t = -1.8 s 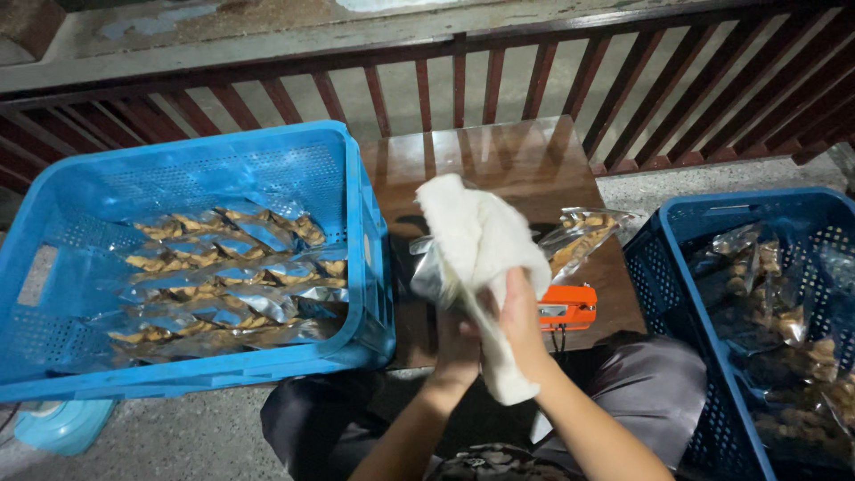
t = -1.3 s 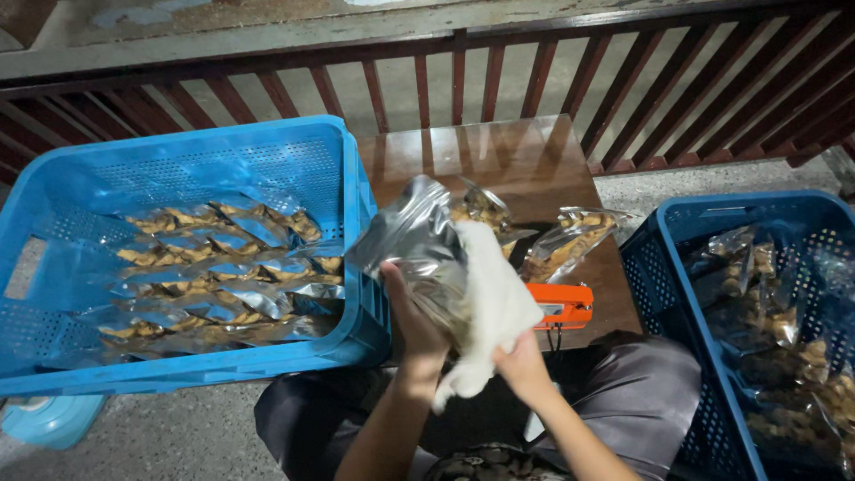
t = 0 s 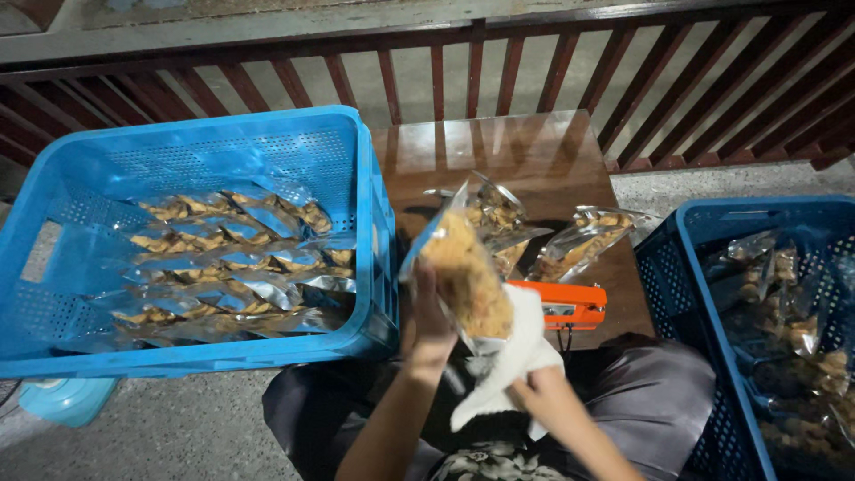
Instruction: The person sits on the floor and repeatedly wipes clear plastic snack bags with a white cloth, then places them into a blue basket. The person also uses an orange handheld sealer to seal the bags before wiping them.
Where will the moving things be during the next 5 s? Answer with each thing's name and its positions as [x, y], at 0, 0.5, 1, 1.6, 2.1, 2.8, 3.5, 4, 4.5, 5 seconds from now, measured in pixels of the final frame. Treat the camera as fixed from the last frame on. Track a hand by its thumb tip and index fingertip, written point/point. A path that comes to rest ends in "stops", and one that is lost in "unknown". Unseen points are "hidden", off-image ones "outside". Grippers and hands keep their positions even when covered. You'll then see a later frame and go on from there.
white cloth: [514, 358] [608, 361] [596, 332] [591, 303] [584, 311] [491, 270] [472, 305] [506, 274] [441, 289] [488, 299]
clear foil-backed snack bag: [464, 274] [600, 262] [589, 263] [540, 237] [553, 237] [537, 241] [518, 246] stops
clear foil-backed snack bag: [334, 255] [334, 255] [334, 255] [334, 255] [334, 255] [334, 255] [334, 255] [334, 255] [326, 247] [234, 239]
left hand: [421, 266]/[429, 245] [587, 271]/[602, 230] [580, 267]/[575, 235] [530, 224]/[534, 204] [547, 259]/[542, 216] [500, 277]/[476, 216] [474, 263]/[471, 262] [322, 215]/[322, 197] [304, 223]/[306, 220] [174, 212]/[159, 214]
right hand: [511, 376]/[507, 356] [587, 294]/[599, 259] [586, 275]/[590, 247] [552, 225]/[563, 207] [584, 244]/[585, 229] [524, 270]/[515, 260] [504, 308]/[505, 291] [487, 237]/[461, 221] [432, 257]/[417, 231] [481, 287]/[477, 252]

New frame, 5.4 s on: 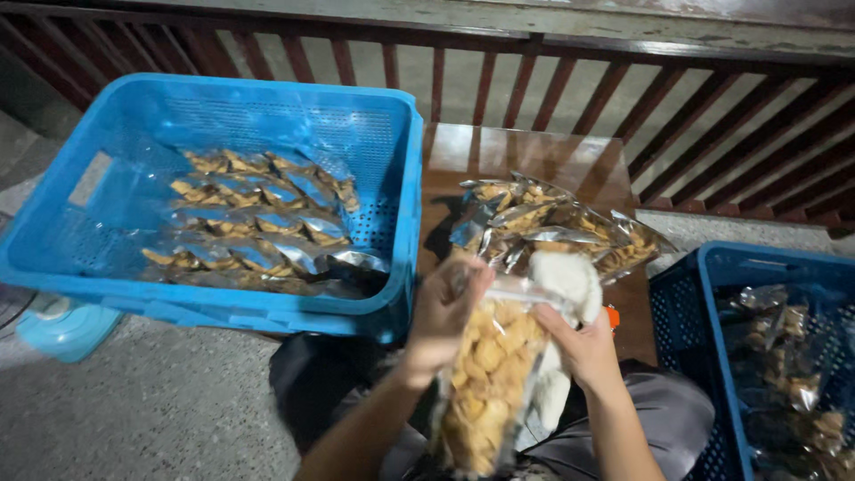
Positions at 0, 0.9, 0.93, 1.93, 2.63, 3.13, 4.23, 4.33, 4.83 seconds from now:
white cloth: [564, 301] [579, 341] [579, 341] [564, 314] [557, 320] [568, 326] [535, 334] [530, 326] [528, 319]
clear foil-backed snack bag: [489, 377] [505, 394] [505, 395] [520, 409] [520, 408] [522, 407] [477, 374] [473, 370] [467, 358]
left hand: [484, 274]/[488, 278] [517, 297]/[512, 307] [520, 298]/[513, 310] [540, 316]/[543, 311] [533, 303]/[536, 307] [532, 302]/[535, 306] [520, 285]/[525, 277] [526, 287]/[532, 276] [513, 251]/[516, 248]
right hand: [542, 312]/[545, 288] [553, 332]/[558, 313] [554, 332]/[559, 314] [556, 341]/[559, 303] [554, 340]/[536, 317] [560, 339]/[543, 318] [559, 310]/[543, 271] [545, 312]/[532, 277] [551, 282]/[546, 263]

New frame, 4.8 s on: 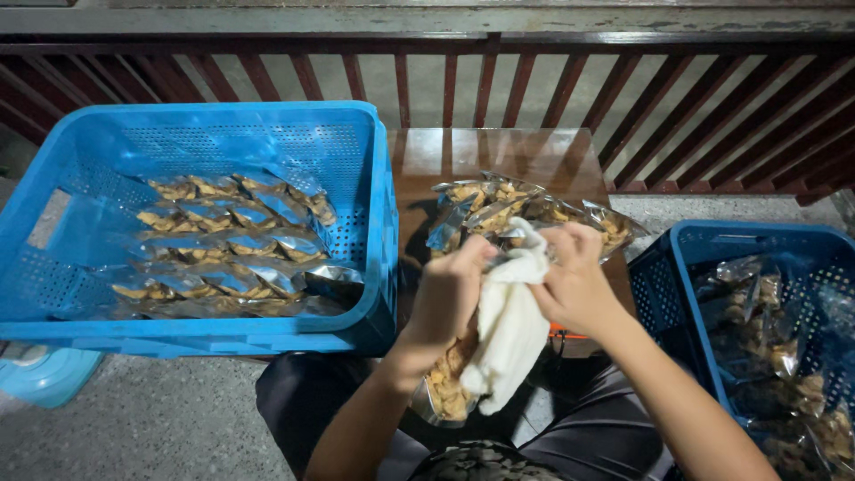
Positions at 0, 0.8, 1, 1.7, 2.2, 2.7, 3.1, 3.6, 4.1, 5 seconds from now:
white cloth: [510, 318] [547, 313] [568, 330] [546, 294] [544, 275] [527, 293] [539, 285] [549, 302] [547, 328] [559, 314]
clear foil-backed snack bag: [452, 363] [473, 302] [498, 299] [496, 248] [470, 256] [468, 252] [475, 247] [489, 245] [473, 229] [523, 250]
left hand: [485, 253]/[488, 249] [443, 209]/[456, 215] [467, 190]/[479, 202] [482, 275]/[509, 262] [471, 306]/[494, 281] [455, 282]/[512, 279] [501, 282]/[502, 259] [500, 285]/[514, 265] [436, 238]/[479, 221] [525, 274]/[505, 249]
right hand: [528, 279]/[521, 260] [544, 290]/[541, 265] [543, 290]/[528, 271] [515, 265]/[523, 241] [522, 214]/[511, 207] [510, 264]/[513, 246] [507, 269]/[520, 243] [527, 288]/[535, 263] [528, 306]/[534, 278] [535, 276]/[544, 243]

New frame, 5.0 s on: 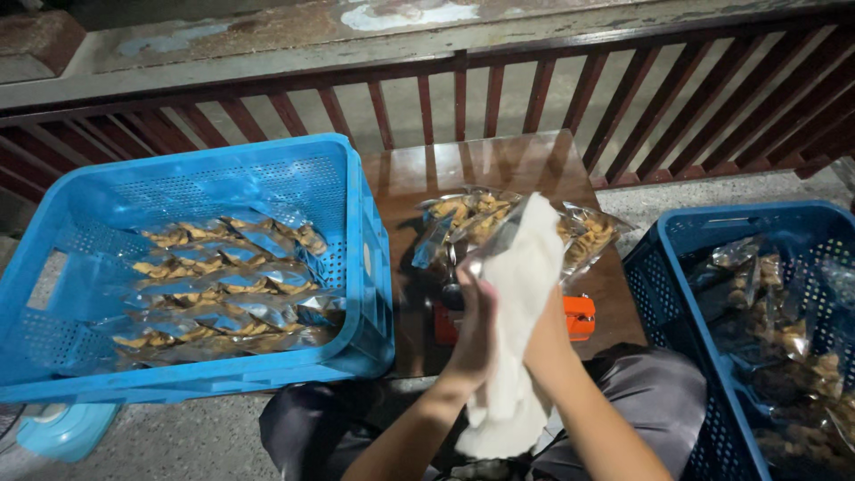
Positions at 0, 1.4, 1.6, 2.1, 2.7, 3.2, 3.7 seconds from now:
white cloth: [518, 321] [570, 334] [631, 365] [603, 319] [592, 319] [579, 302] [479, 327]
clear foil-backed snack bag: [489, 261] [525, 256] [571, 262] [605, 253] [564, 259] [556, 252] [556, 252]
left hand: [483, 285]/[470, 262] [487, 237]/[496, 218] [578, 259]/[565, 225] [599, 250]/[608, 227] [544, 250]/[557, 234] [565, 266]/[557, 237] [471, 286]/[471, 277]
right hand: [491, 286]/[497, 253] [579, 329]/[574, 302] [638, 321]/[633, 301] [604, 278]/[608, 243] [569, 273]/[571, 262] [589, 275]/[593, 257] [482, 334]/[469, 324]

